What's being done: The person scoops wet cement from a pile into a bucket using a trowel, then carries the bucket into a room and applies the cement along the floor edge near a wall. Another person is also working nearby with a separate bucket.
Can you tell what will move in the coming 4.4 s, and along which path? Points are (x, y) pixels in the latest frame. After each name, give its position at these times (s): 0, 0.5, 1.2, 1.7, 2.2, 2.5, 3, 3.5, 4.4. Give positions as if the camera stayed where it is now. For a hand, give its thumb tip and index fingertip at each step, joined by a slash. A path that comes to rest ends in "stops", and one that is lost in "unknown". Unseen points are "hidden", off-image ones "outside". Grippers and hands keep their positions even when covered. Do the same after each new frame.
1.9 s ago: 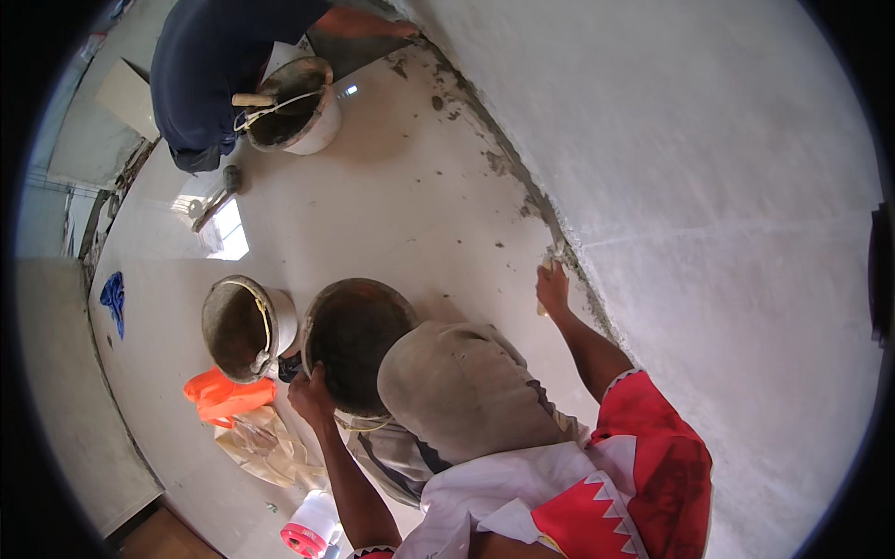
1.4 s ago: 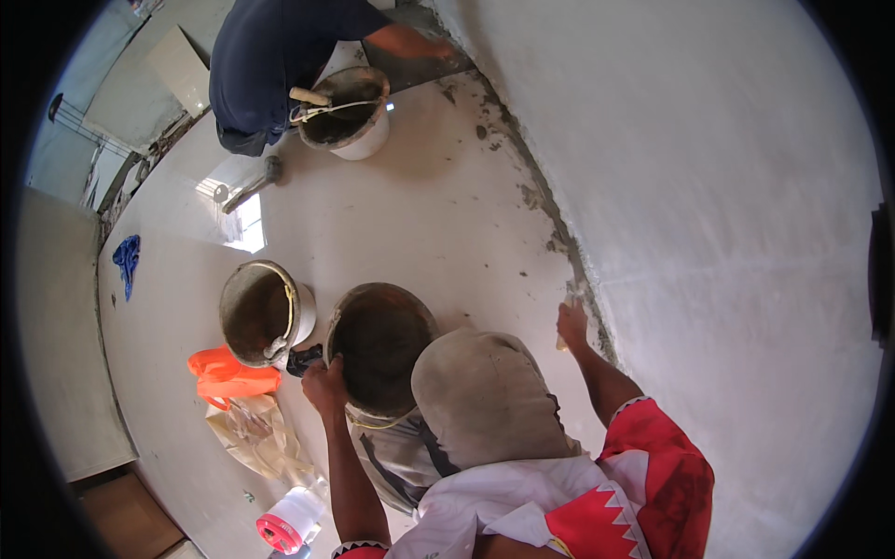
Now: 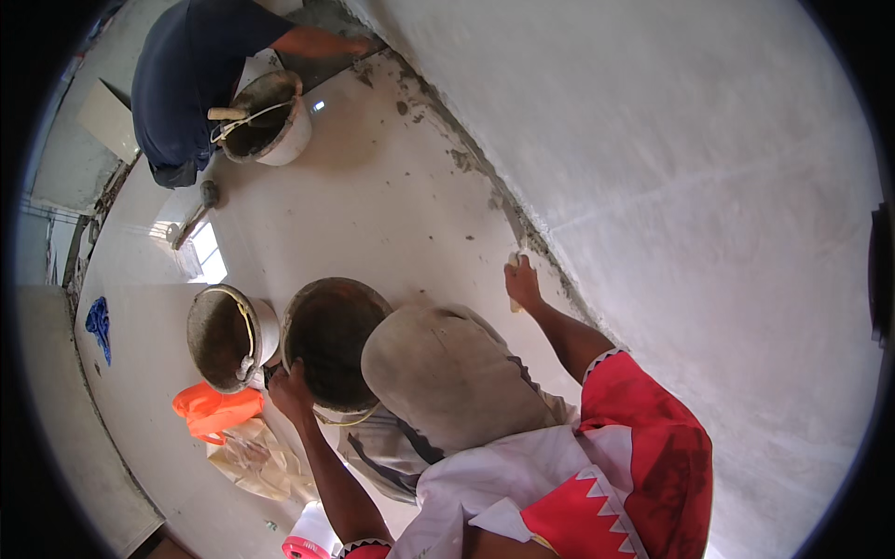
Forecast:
metal trowel with wooden handle: (520, 254) (558, 307) (377, 312) (383, 316) (470, 305) (513, 298) (528, 258) (553, 299) (493, 235)
left hand: (296, 360)/(292, 373) (297, 362)/(295, 375) (318, 350)/(315, 370) (310, 350)/(307, 370) (300, 361)/(297, 372) (298, 362)/(296, 380) (300, 360)/(299, 375) (300, 363)/(298, 374) (302, 356)/(296, 369)
right hand: (510, 268)/(522, 258) (544, 318)/(555, 308) (397, 323)/(400, 318) (451, 324)/(441, 322) (492, 325)/(488, 322) (525, 300)/(519, 308) (515, 277)/(526, 270) (545, 307)/(556, 297) (475, 249)/(489, 245)

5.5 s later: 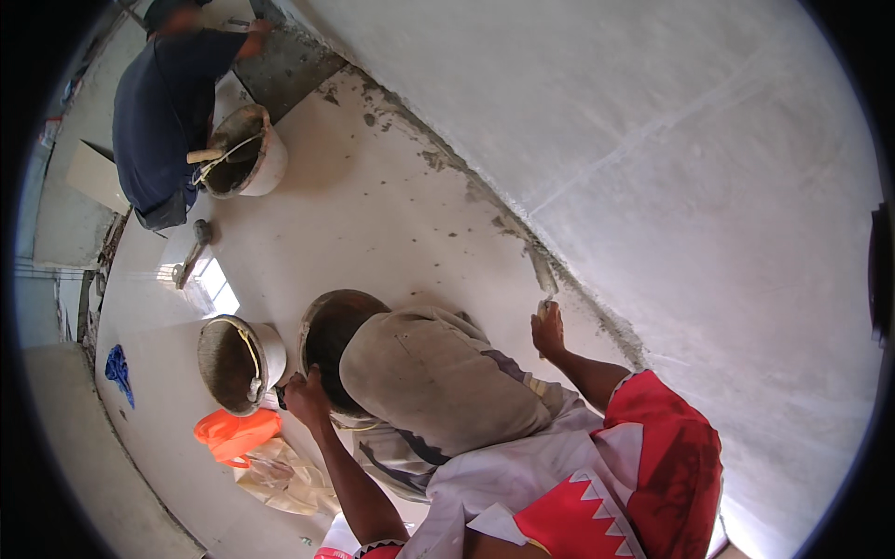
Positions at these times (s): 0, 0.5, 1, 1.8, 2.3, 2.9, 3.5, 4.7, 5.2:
metal trowel with wooden handle: (545, 291) (484, 265) (388, 292) (441, 190) (508, 263) (540, 295) (339, 355) (549, 319) (557, 324)
right hand: (534, 315)/(547, 303) (491, 302)/(495, 283) (416, 315)/(413, 299) (441, 201)/(446, 204) (502, 269)/(505, 275) (539, 319)/(550, 310) (413, 352)/(399, 341) (551, 335)/(559, 334) (556, 353)/(568, 344)

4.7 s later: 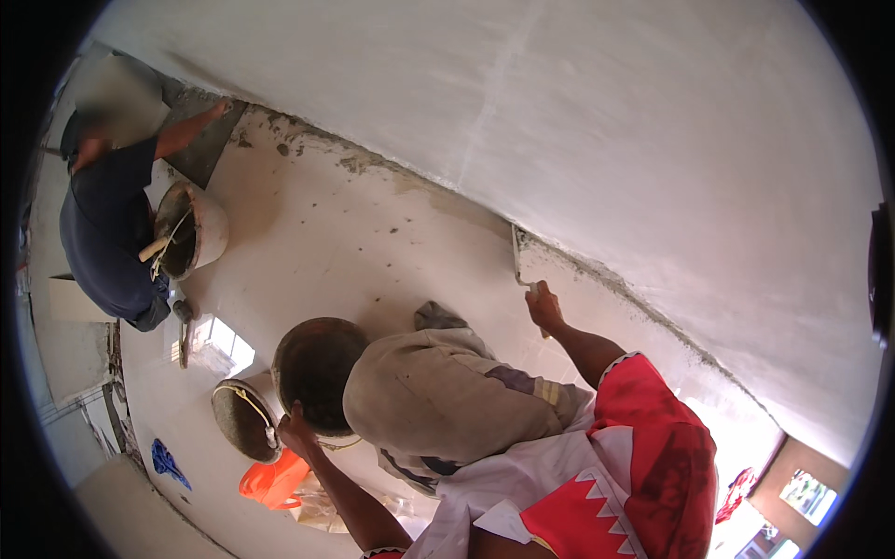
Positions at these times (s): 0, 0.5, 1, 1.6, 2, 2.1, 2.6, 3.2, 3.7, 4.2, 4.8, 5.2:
metal trowel with wooden handle: (524, 277) (533, 279) (388, 313) (516, 266) (544, 260) (540, 258) (441, 274) (371, 299) (339, 317) (336, 381) stops
dark cement bucket with yellow handle: (319, 375) (324, 381) (324, 360) (319, 364) (317, 365) (320, 364) (319, 366) (319, 383) (329, 399) (338, 407) stops
left hand: (295, 401)/(298, 423) (307, 406)/(311, 423) (306, 397)/(311, 411) (299, 398)/(307, 411) (298, 400)/(307, 412) (299, 400)/(308, 413) (302, 399)/(311, 415) (304, 402)/(318, 420) (336, 420)/(353, 427) (343, 425)/(364, 427) (424, 472)/(432, 471) (499, 405)/(512, 402)
right hand: (528, 293)/(536, 290) (537, 311)/(547, 299) (426, 331)/(423, 314) (534, 286)/(538, 276) (565, 280)/(566, 268) (560, 281)/(561, 268) (470, 294)/(468, 278) (414, 327)/(412, 318) (369, 321)/(350, 307) (303, 388)/(278, 372) (282, 321)/(279, 310) (284, 305)/(275, 305)

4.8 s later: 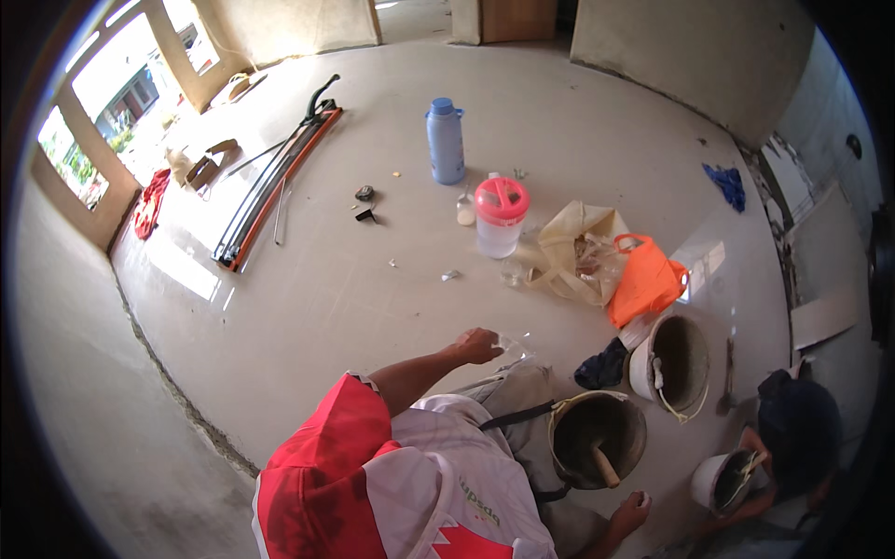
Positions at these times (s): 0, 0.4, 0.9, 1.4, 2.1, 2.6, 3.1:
left hand: (502, 357)/(491, 348) (430, 412)/(415, 406) (456, 371)/(456, 352) (506, 429)/(510, 382) (501, 428)/(500, 384) (492, 424)/(492, 379) (506, 406)/(493, 376)

